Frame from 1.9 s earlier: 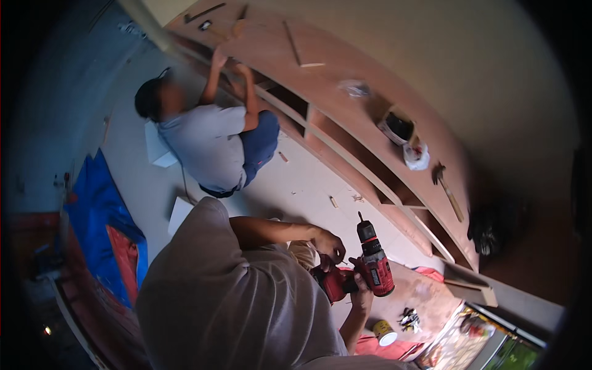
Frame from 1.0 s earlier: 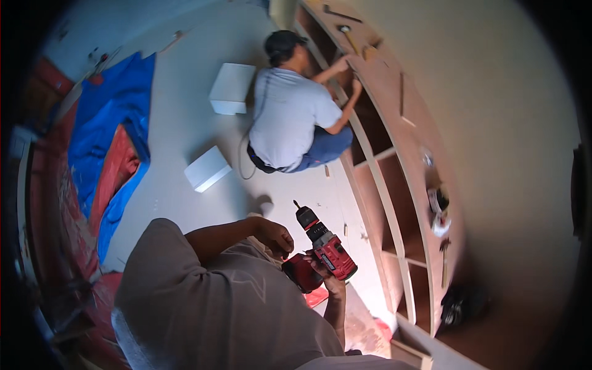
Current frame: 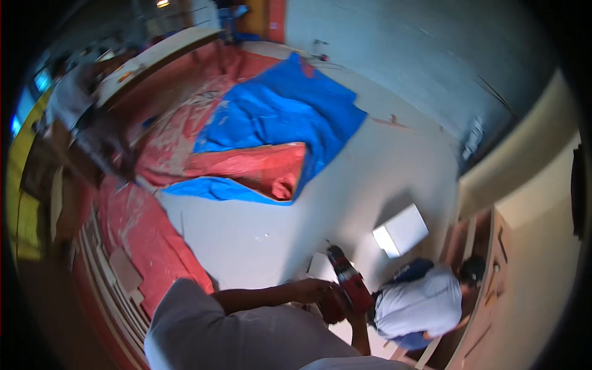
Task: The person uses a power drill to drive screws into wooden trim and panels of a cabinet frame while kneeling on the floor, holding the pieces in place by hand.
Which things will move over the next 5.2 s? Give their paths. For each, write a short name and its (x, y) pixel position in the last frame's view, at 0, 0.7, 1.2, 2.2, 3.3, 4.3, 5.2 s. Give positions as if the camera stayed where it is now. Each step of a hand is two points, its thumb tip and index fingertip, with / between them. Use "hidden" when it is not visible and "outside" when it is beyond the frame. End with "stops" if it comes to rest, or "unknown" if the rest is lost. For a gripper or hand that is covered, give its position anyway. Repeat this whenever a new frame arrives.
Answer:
red cordless drill: (352, 287) (381, 179) (426, 155) (458, 175) (482, 180) (463, 239) (453, 241)
left hand: (330, 294)/(335, 295) (342, 172)/(345, 175) (384, 130)/(384, 133) (465, 149)/(463, 150) (490, 199)/(489, 198) (475, 244)/(473, 247) (474, 243)/(474, 246)
right hand: (335, 289)/(341, 279) (378, 183)/(380, 183) (421, 152)/(423, 156) (455, 169)/(455, 174) (482, 175)/(481, 179) (465, 234)/(463, 238) (454, 236)/(453, 240)

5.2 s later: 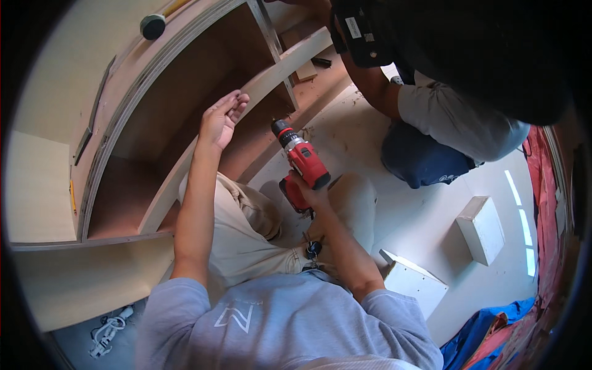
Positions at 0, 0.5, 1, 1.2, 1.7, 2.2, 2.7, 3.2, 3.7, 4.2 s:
red cordless drill: (304, 161) (300, 166) (307, 164) (303, 166) (329, 117) (330, 109) stops
small dark screw: hidden (249, 100) (266, 102) (272, 93) (286, 74) (288, 71) (282, 71) (279, 71) stops
left hand: (233, 97)/(238, 91) (249, 103)/(252, 105) (264, 102)/(270, 105) (267, 103)/(273, 106) (290, 80)/(294, 78) (291, 77)/(294, 74) (287, 78)/(288, 75) (282, 81)/(287, 78) (264, 88)/(254, 89) (264, 88)/(253, 89)
right hand: (291, 174)/(298, 162) (285, 178)/(291, 166) (293, 176)/(300, 166) (293, 174)/(299, 162) (311, 129)/(313, 124) (315, 121)/(316, 117) (314, 120)/(315, 118) stops

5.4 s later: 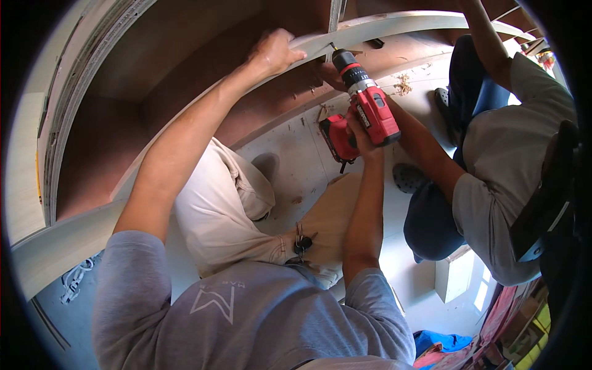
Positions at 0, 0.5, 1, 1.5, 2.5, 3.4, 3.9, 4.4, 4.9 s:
red cordless drill: (372, 110) (369, 111) (352, 143) (326, 153) (314, 154) (355, 171) (349, 160) (346, 165) (342, 163)
left hand: (305, 56)/(289, 49) (300, 54)/(287, 51) (306, 55)/(289, 45) (263, 51)/(279, 28) outside (149, 211)/(128, 203) (133, 193)/(120, 192) (151, 188)/(128, 190) (135, 190)/(137, 182)
right hand: (347, 116)/(349, 109) (348, 116)/(348, 109) (324, 148)/(331, 136) (309, 164)/(318, 152) (299, 171)/(308, 165) (329, 171)/(337, 165) (327, 165)/(337, 158) (324, 171)/(334, 163) (321, 170)/(329, 162)

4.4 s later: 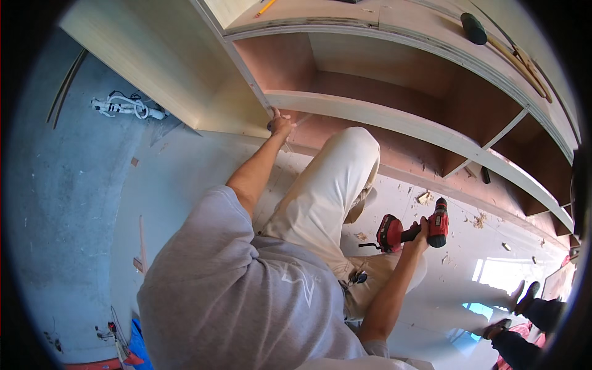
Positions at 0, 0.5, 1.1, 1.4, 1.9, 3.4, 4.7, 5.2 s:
red cordless drill: (437, 226) (437, 222) (437, 225) (433, 219) (428, 215) (426, 221) (410, 209) (420, 201)
left hand: (290, 122)/(271, 104) (282, 109)/(285, 108) (300, 131)/(309, 128) (296, 107)/(299, 104) (294, 98)/(294, 96) (302, 120)/(302, 120) (266, 100)/(270, 97) (291, 127)/(294, 124)
right hand: (423, 219)/(430, 219) (423, 216)/(429, 216) (422, 216)/(428, 216) (419, 215)/(424, 213) (411, 213)/(417, 209) (406, 215)/(412, 210) (392, 210)/(399, 205) (404, 204)/(408, 200)

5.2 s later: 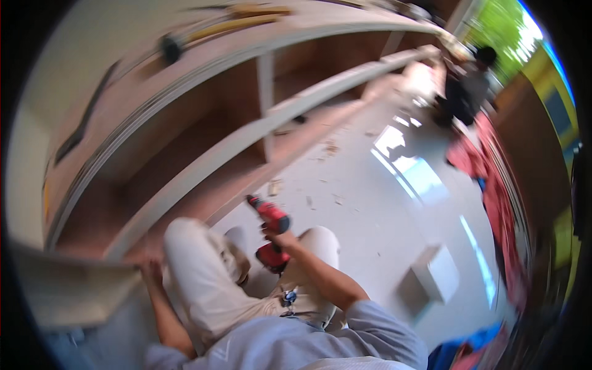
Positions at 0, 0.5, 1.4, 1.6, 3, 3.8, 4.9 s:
red cordless drill: (271, 216) (276, 220) (266, 236) (263, 234) (319, 206) (344, 199) (491, 52)
left hand: (145, 261)/(145, 256) (118, 274)/(128, 268) (112, 271)/(124, 268) (110, 272)/(122, 267) (127, 254)/(142, 253) (171, 237)/(179, 244) (469, 32)/(472, 41)
right hand: (263, 232)/(263, 225) (270, 234)/(270, 229) (260, 252)/(259, 241) (257, 249)/(257, 237) (312, 221)/(312, 212) (334, 212)/(335, 204) (491, 46)/(485, 47)

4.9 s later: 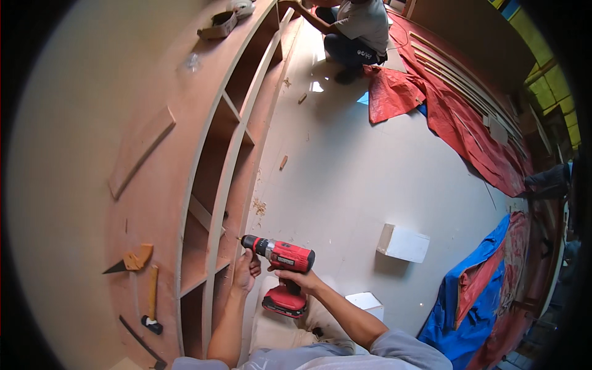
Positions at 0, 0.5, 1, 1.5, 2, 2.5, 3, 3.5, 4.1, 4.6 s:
red cordless drill: (287, 256) (402, 65) (349, 4) (310, 19) (307, 28) stops
left hand: (246, 249)/(257, 255) (377, 46)/(380, 54) outside/(335, 3) (300, 14)/(301, 18) (297, 22)/(299, 27) stops
right hand: (277, 273)/(274, 263) (402, 66)/(395, 67) (347, 3)/(343, 6) (308, 20)/(305, 22) (304, 29)/(301, 31) stops

